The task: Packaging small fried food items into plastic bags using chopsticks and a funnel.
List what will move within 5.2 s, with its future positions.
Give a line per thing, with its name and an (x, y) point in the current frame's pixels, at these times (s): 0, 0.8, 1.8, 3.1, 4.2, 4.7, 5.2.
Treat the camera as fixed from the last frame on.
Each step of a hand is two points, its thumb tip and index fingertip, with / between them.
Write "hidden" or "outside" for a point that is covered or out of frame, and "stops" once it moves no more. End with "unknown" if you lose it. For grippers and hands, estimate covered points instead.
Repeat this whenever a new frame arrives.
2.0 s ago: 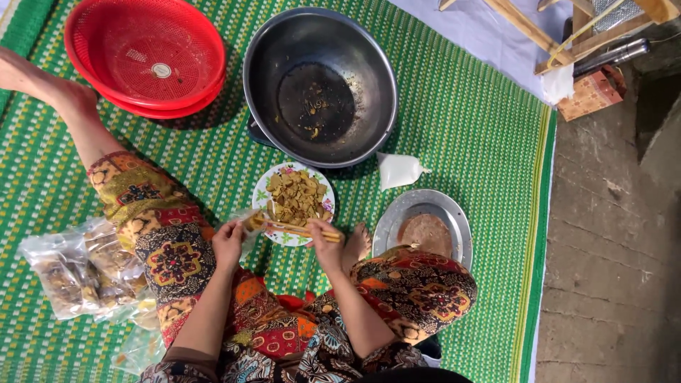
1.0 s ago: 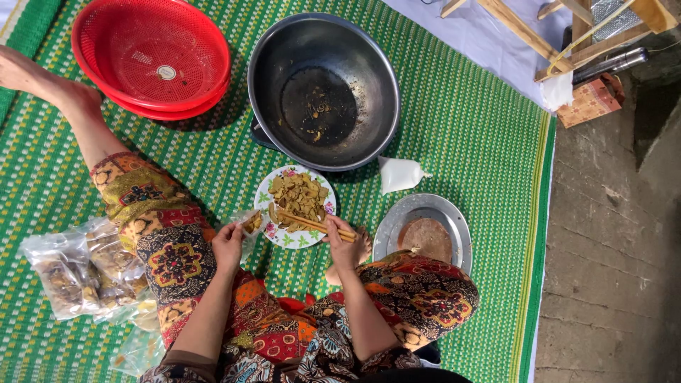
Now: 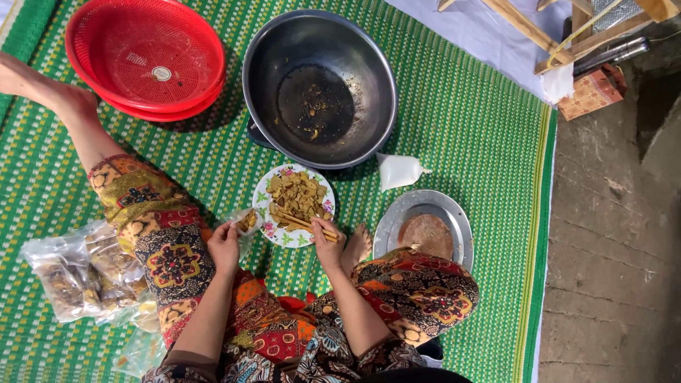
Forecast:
pair of wooden chopsticks: (305, 226) (295, 230) (291, 238) hidden (335, 219) (298, 227) (291, 238)
left hand: (234, 226)/(232, 221) (239, 225)/(238, 221) (235, 221)/(236, 221) (227, 215)/(239, 225) (239, 216)/(243, 227) (254, 233)/(247, 231) (244, 226)/(240, 223)
right hand: (313, 222)/(313, 216) (316, 221)/(315, 216) (293, 233)/(291, 227) (291, 204)/(295, 200) (355, 214)/(340, 224) (302, 230)/(299, 229) (297, 238)/(295, 235)

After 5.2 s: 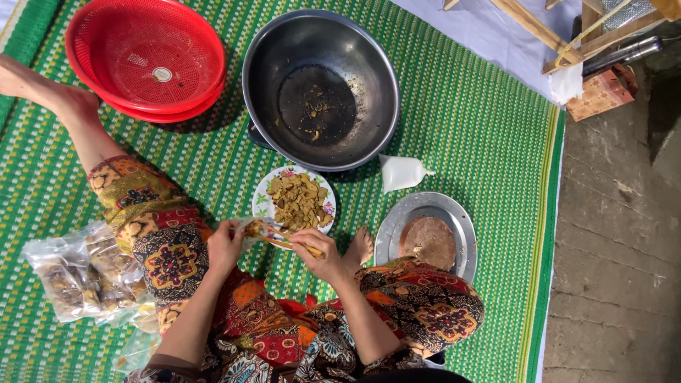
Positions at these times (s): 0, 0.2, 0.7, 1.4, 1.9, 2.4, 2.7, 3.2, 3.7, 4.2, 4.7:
pair of wooden chopsticks: (287, 244) (315, 235) (319, 222) (324, 225) (317, 233) (318, 225) (317, 231) (315, 233) (324, 232) (294, 243) (306, 232)
right hand: (293, 243)/(291, 240) (317, 234)/(314, 231) (331, 225)/(328, 223) (335, 228)/(336, 223) (333, 233)/(332, 227) (333, 229)/(331, 223) (325, 234)/(326, 226) (326, 235)/(326, 228) (342, 233)/(341, 226) (304, 244)/(302, 237) (313, 235)/(313, 229)

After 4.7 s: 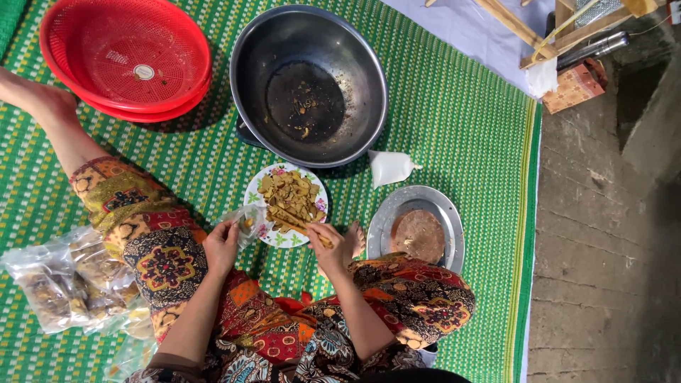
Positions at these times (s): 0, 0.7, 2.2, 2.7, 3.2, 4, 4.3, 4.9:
pair of wooden chopsticks: (300, 227) (313, 223) (295, 233) (313, 221) (317, 224) (325, 222) (322, 222) (306, 228)
right hand: (308, 229)/(308, 223) (324, 225)/(323, 218) (311, 233)/(311, 226) (326, 223)/(326, 215) (328, 223)/(328, 216) (342, 220)/(342, 212) (349, 218)/(349, 212) (319, 225)/(318, 217)

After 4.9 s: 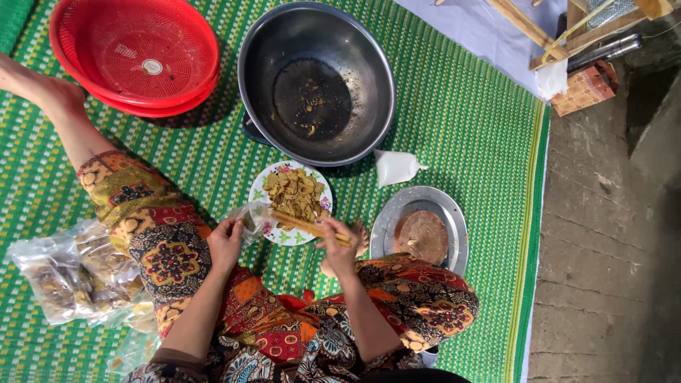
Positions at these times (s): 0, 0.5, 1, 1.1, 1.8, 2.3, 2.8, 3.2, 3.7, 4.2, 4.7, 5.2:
right hand: (323, 224)/(322, 217) (312, 230)/(313, 224) (343, 223)/(340, 218) (341, 224)/(337, 219) (321, 226)/(321, 221) (316, 224)/(317, 220) (318, 223)/(317, 219) (334, 223)/(333, 217) (322, 223)/(322, 218) (337, 229)/(335, 223) (332, 225)/(330, 218) (321, 223)/(322, 217)

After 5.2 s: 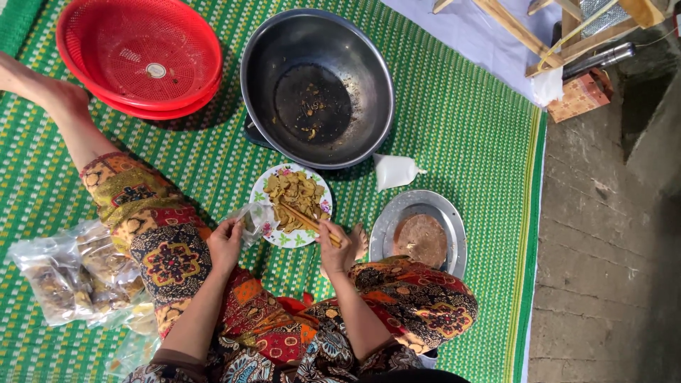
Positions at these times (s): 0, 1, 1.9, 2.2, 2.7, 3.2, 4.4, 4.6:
pair of wooden chopsticks: (311, 222) (314, 225) (307, 234) (321, 227) (306, 227) (311, 228) (303, 235) (299, 227)

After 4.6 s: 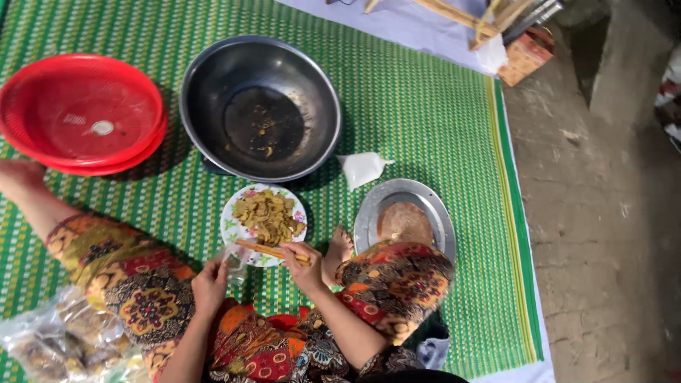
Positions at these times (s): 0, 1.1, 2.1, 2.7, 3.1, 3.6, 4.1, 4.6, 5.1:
pair of wooden chopsticks: (272, 251) (258, 266) (262, 254) (305, 234) (301, 235) (308, 231) (302, 232) (302, 234) (280, 256)
left hand: (225, 265)/(224, 264) (220, 253)/(218, 251) (215, 254)/(208, 260) (221, 261)/(215, 258) (221, 259)/(219, 260) stops
right hand: (282, 249)/(280, 243) (264, 265)/(260, 263) (269, 253)/(266, 250) (312, 232)/(310, 225) (309, 232)/(307, 227) (325, 227)/(323, 223) (313, 228)/(311, 223) (316, 230)/(314, 225) (297, 247)/(296, 243)

